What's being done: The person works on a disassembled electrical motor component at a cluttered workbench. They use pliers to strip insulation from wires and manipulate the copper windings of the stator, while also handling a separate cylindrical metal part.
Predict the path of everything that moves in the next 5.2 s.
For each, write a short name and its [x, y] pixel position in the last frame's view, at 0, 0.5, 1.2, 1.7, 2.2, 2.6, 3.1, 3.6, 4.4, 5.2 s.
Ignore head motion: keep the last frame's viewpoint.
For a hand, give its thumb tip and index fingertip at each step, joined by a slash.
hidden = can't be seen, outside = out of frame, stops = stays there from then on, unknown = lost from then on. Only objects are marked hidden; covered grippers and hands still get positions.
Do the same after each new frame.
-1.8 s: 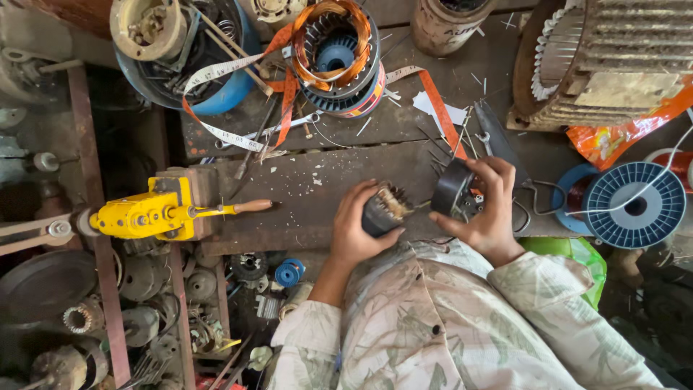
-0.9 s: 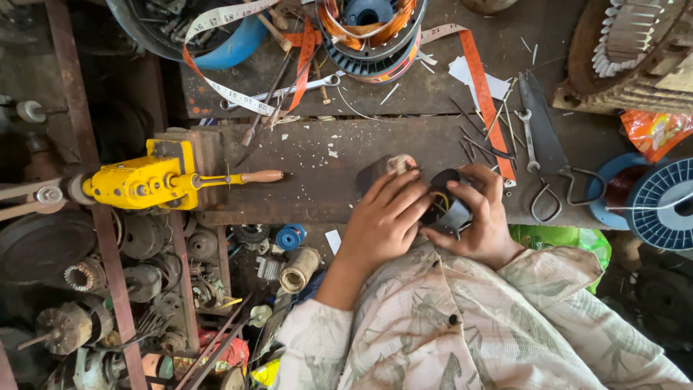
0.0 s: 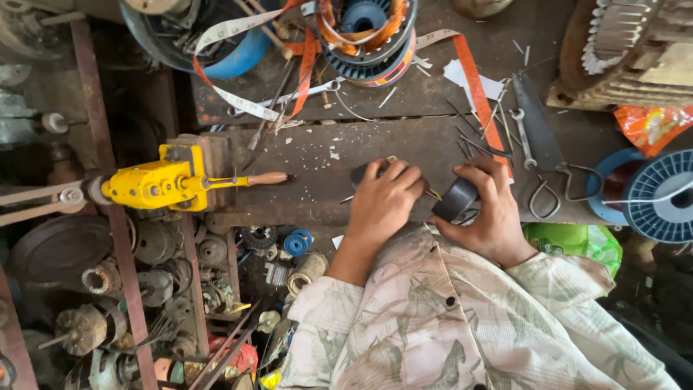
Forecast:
small stator with copper windings: [388, 165] hidden hidden hidden hidden [411, 192] [382, 191] [383, 258] [403, 266] [327, 285]
black end cap with bearing: [456, 202] [486, 210] stops
black motor housing with rotor and shaft: [362, 177] [356, 175] [357, 175] [351, 178] [354, 180] [358, 187] [364, 196] [373, 256] [406, 254] [430, 241]
large metal scissors: [549, 158] [549, 158] [571, 181] [443, 293] [427, 224] [505, 213] [548, 129] [546, 134] stops
left hand: [418, 194]/[421, 186] [419, 191]/[418, 176] [429, 181]/[425, 174] [427, 177]/[422, 175] [426, 186]/[421, 181] [427, 206]/[419, 153] [392, 218]/[360, 162] [402, 311]/[367, 205] [406, 345]/[377, 212] [306, 360]/[315, 195]
right hand: [438, 219]/[459, 169] [534, 185]/[553, 159] [557, 214]/[599, 176] [456, 323]/[425, 286] [409, 249]/[407, 238] [474, 234]/[483, 208] [535, 157]/[570, 126] [535, 178]/[560, 138] [413, 311]/[433, 199] [409, 286]/[432, 198]

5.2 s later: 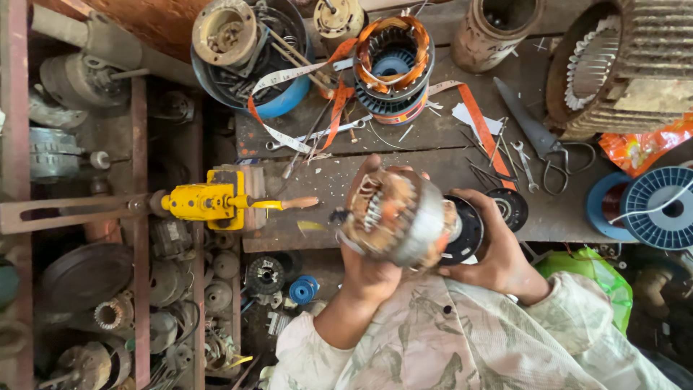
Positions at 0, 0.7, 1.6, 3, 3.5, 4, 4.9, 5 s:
small stator with copper windings: [396, 217] [362, 208] [384, 191] [397, 170] stops
black motor housing with rotor and shaft: [459, 230] [472, 219] [478, 228] [442, 252] [467, 272] [476, 270] [502, 239] [530, 224]
left hand: [383, 276]/[376, 163] [304, 223]/[377, 181] [413, 205]/[371, 181] [451, 312]/[426, 212] [468, 339]/[433, 213] [486, 334]/[408, 198] [495, 283]/[465, 199] [436, 222]/[417, 192]
right hand: [443, 274]/[457, 192] [491, 257]/[470, 193] [510, 276]/[468, 197] [477, 286]/[497, 229] [488, 289]/[505, 281] [565, 245]/[489, 233] [532, 238]/[503, 226] [550, 232]/[526, 214]

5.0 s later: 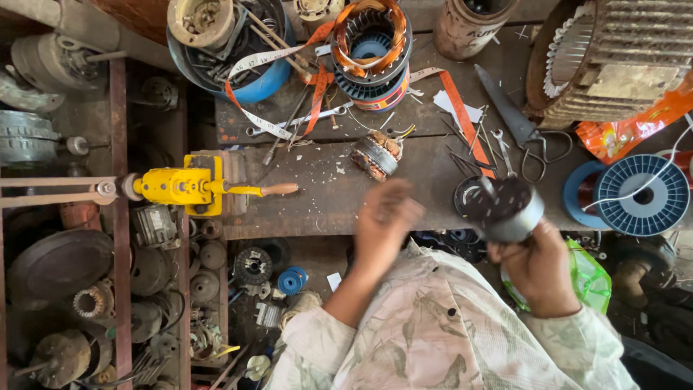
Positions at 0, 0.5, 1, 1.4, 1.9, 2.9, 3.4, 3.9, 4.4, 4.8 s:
small stator with copper windings: [376, 155] [375, 161] [376, 198] [384, 227] [387, 228] [379, 218] [379, 227] [388, 226] [392, 249] [382, 252]
black motor housing with rotor and shaft: [507, 210] [500, 139] [491, 141] stops
left hand: [417, 209]/[398, 181] [363, 161]/[375, 176] [355, 221]/[360, 210] [362, 254]/[376, 215] [356, 249]/[383, 209] [369, 250]/[377, 196] [374, 258]/[381, 201] [390, 260]/[388, 209] [377, 262]/[398, 215] [397, 268]/[393, 218]
right hand: [526, 219]/[504, 202] [500, 155]/[523, 128] [500, 187]/[518, 165] [403, 272]/[409, 238] [438, 214]/[449, 206] [416, 279]/[438, 245] [426, 244]/[431, 248] [429, 252]/[438, 252] [433, 264]/[436, 244] [442, 248]/[442, 240]

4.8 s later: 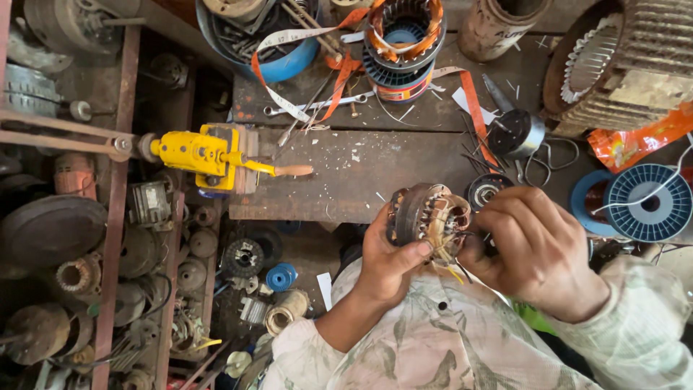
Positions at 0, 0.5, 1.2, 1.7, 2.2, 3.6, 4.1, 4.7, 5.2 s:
small stator with copper windings: [428, 221] [423, 222] [416, 215] [416, 210] [402, 203] stops
left hand: [427, 245]/[423, 197] [432, 251]/[419, 202] [399, 237]/[411, 191] [398, 229]/[406, 185] [415, 235]/[394, 182] [420, 236]/[396, 182] [418, 233]/[391, 184] stops
right hand: [478, 226]/[483, 217] [484, 236]/[505, 221] [483, 242]/[472, 217] [459, 258]/[461, 255] [446, 259]/[463, 224] [445, 264]/[461, 255] [444, 262]/[461, 256] [446, 264]/[461, 259] [449, 266]/[463, 261]

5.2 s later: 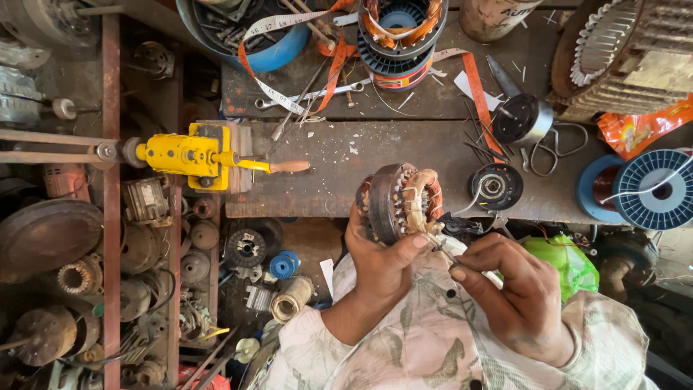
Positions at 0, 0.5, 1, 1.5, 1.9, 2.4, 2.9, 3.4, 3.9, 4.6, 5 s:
small stator with copper windings: [401, 204] [400, 205] [401, 205] [401, 205] [401, 203] [404, 201] [410, 198] [363, 167] [369, 170] [361, 170] [374, 175]
left hand: [425, 236]/[394, 179] [427, 239]/[394, 181] [426, 238]/[394, 183] [427, 239]/[396, 183] [428, 238]/[395, 180] [433, 235]/[400, 176] [441, 230]/[413, 171] [381, 189]/[361, 145] [388, 187]/[356, 151] [369, 185]/[352, 154] [395, 190]/[360, 159]
right hand: [456, 270]/[470, 265] [460, 274]/[473, 267] [461, 277]/[475, 272] [464, 280]/[478, 275] [465, 282]/[479, 279] [474, 285]/[487, 282] [485, 288]/[498, 286] [495, 242]/[494, 218] [438, 226]/[449, 224] [422, 214]/[431, 191] [432, 223]/[444, 229]

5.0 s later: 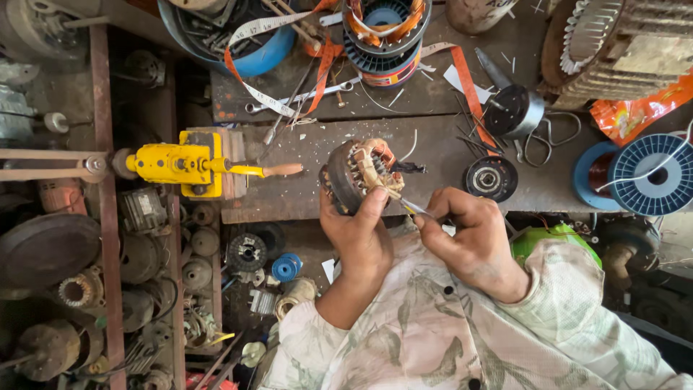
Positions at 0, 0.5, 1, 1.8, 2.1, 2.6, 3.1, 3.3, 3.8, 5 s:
small stator with copper windings: [362, 175] [391, 174] [419, 159] [436, 175] [441, 178] [473, 213] [476, 257] [470, 264] [420, 194] [424, 162]
left hand: [383, 190]/[348, 159] [370, 169]/[379, 156] [410, 184]/[406, 172] [453, 223]/[407, 114] [472, 208]/[419, 123] [489, 235]/[468, 173] [482, 279]/[482, 260] [478, 309]/[472, 266] [377, 217]/[415, 155] [321, 222]/[279, 170]
right hand: [423, 221]/[435, 226] [410, 215]/[427, 174] [431, 176]/[432, 171] [483, 160]/[444, 150] [494, 167]/[440, 155] [503, 215]/[513, 168] [498, 241]/[519, 208] [493, 261]/[519, 219] [487, 238]/[457, 207] [429, 197]/[421, 174]

